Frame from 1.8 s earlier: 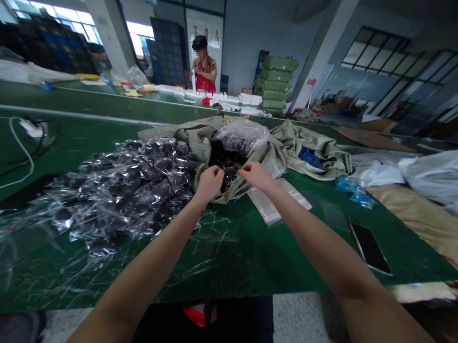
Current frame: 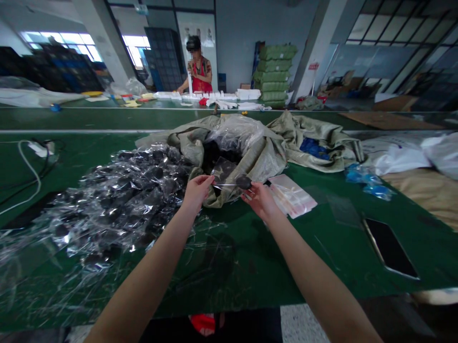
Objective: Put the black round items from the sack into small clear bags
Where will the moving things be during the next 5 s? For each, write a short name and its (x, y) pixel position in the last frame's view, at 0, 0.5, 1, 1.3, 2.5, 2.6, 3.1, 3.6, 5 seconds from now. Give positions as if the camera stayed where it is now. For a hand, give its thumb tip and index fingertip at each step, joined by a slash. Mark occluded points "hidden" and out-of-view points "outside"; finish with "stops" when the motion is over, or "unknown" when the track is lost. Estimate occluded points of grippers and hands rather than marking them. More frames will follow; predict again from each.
black round item: (243, 182) (244, 184) (242, 185) (241, 188) (236, 186) (235, 183) (232, 172) (229, 163) (227, 199)
small clear plastic bag: (226, 175) (223, 174) (224, 176) (227, 181) (231, 186) (233, 184) (231, 172) (229, 162) (227, 195)
left hand: (215, 176)/(213, 181) (211, 175)/(209, 179) (209, 173)/(207, 175) (216, 173)/(215, 177) (231, 180)/(230, 185) (229, 178)/(229, 183) (224, 169)/(224, 175) (221, 162)/(223, 168) (218, 191)/(215, 202)
right hand: (252, 183)/(251, 184) (251, 185)/(249, 185) (247, 192)/(245, 181) (248, 193)/(244, 182) (238, 190)/(235, 177) (239, 183)/(235, 174) (243, 168)/(241, 163) (239, 159)/(233, 153) (236, 187)/(232, 181)

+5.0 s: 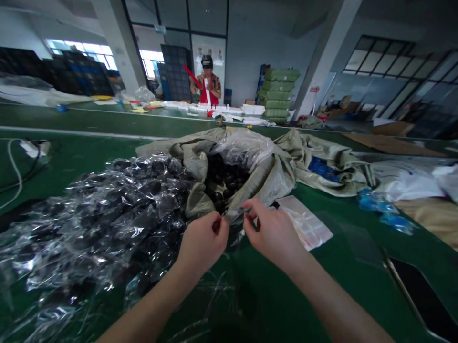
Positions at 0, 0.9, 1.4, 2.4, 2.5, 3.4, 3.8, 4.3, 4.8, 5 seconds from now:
black round item: (235, 232) (235, 217) (240, 225) (247, 230) (248, 230) (246, 231) (251, 234) (253, 233) (249, 228) (250, 229)
small clear plastic bag: (235, 225) (234, 207) (244, 213) (248, 220) (249, 221) (247, 226) (253, 232) (253, 232) (250, 224) (250, 225)
left hand: (225, 219)/(221, 233) (221, 207)/(223, 204) (237, 213)/(234, 212) (247, 220)/(238, 222) (247, 221)/(238, 223) (244, 218)/(241, 215) (260, 220)/(262, 219) (261, 218)/(259, 221) (242, 191)/(241, 192) (217, 185)/(210, 191)
right hand: (247, 216)/(242, 209) (245, 192)/(238, 183) (253, 198)/(248, 189) (257, 218)/(256, 216) (257, 218)/(255, 218) (258, 218)/(254, 219) (259, 219)/(255, 218) (262, 220)/(254, 219) (262, 218)/(258, 219) (263, 215)/(260, 217)

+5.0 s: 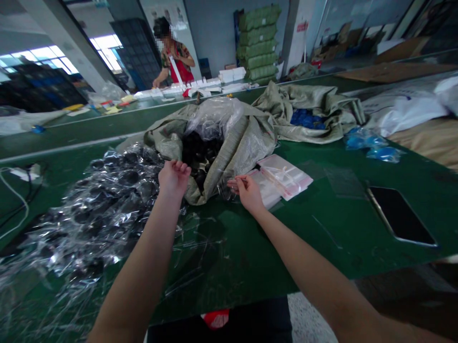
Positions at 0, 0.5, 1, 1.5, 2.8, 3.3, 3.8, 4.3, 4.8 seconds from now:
left hand: (182, 159)/(176, 167) (218, 196)/(219, 196) (214, 194)/(215, 197) (214, 196)/(215, 195) (215, 195)/(216, 202) (215, 197)/(217, 202) (219, 203)/(216, 201) (219, 202)/(216, 201) (219, 199)/(220, 201)
right hand: (235, 177)/(235, 180) (234, 178)/(235, 178) (230, 194)/(231, 192) (233, 192)/(231, 190) (236, 190)/(234, 185) (236, 198)/(239, 200) (238, 199)/(238, 197) stops

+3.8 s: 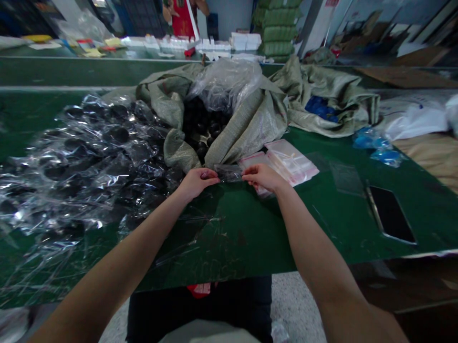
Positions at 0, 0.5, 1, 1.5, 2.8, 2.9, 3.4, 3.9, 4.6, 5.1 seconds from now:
small clear plastic bag: hidden hidden hidden hidden (254, 169) (254, 169) (255, 169) (256, 171) (248, 173) (238, 165)
left hand: (222, 180)/(218, 178) (221, 179)/(218, 177) (222, 176)/(221, 179) (219, 172)/(216, 173) (153, 120)/(147, 120) (167, 123)/(165, 124) (207, 155)/(196, 156) (217, 164)/(213, 156) (235, 162)/(236, 160) (227, 156)/(226, 159)
right hand: (241, 179)/(242, 177) (240, 178)/(239, 176) (239, 176)/(239, 175) (235, 169)/(236, 167) (250, 173)/(258, 170) (251, 173)/(259, 173) (258, 170)/(260, 173) (267, 163)/(265, 166) (257, 162)/(259, 164) (249, 156)/(250, 158)

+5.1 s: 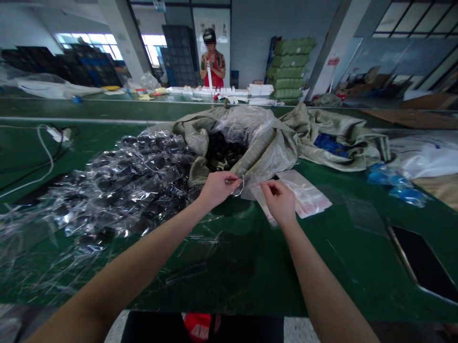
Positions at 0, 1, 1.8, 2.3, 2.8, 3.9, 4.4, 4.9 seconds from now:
black round item: (230, 181) (236, 179) hidden hidden hidden hidden hidden (218, 179)
small clear plastic bag: (252, 191) (242, 180) (218, 152) (217, 160) (219, 163) (217, 159) (207, 160) (204, 162)
left hand: (242, 183)/(241, 185) (248, 183)/(239, 181) (213, 162)/(209, 169) (211, 167)/(207, 177) (209, 169)/(204, 184) (209, 164)/(203, 177) (198, 161)/(192, 172) (198, 162)/(194, 172)
right hand: (261, 184)/(262, 185) (247, 171)/(240, 164) (223, 158)/(220, 157) (223, 163)/(222, 157) (230, 167)/(223, 156) (230, 166)/(224, 154) (221, 159)/(214, 156) (221, 181)/(220, 173)

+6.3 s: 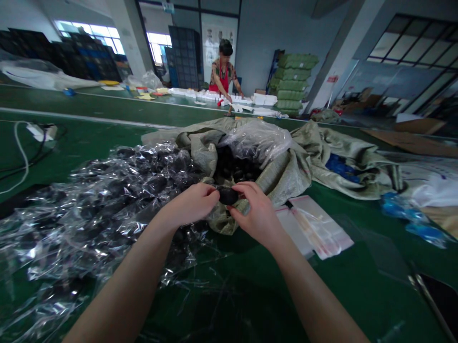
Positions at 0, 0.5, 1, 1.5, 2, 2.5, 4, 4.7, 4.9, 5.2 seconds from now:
black round item: (228, 195) (230, 196) (237, 193) (240, 194) (235, 200) (233, 197) (236, 198) (233, 203) (230, 202) (234, 209)
small clear plastic bag: (224, 203) (226, 202) (235, 196) (239, 193) (236, 198) (234, 194) (236, 193) (234, 196) (233, 195) (238, 205)
left hand: (218, 195)/(212, 207) (223, 192)/(216, 205) (229, 192)/(224, 205) (228, 192)/(225, 205) (226, 194)/(224, 205) (225, 192)/(221, 205) (228, 188)/(221, 207) (227, 191)/(222, 209) (226, 190)/(220, 209) (231, 193)/(221, 215)
right hand: (233, 205)/(230, 190) (238, 207)/(228, 191) (244, 195)/(246, 183) (252, 184)/(251, 179) (246, 188)/(245, 191) (244, 190)/(245, 192) (248, 181)/(246, 185) (244, 184)/(243, 188) (247, 183)/(246, 187) (253, 190)/(251, 196)

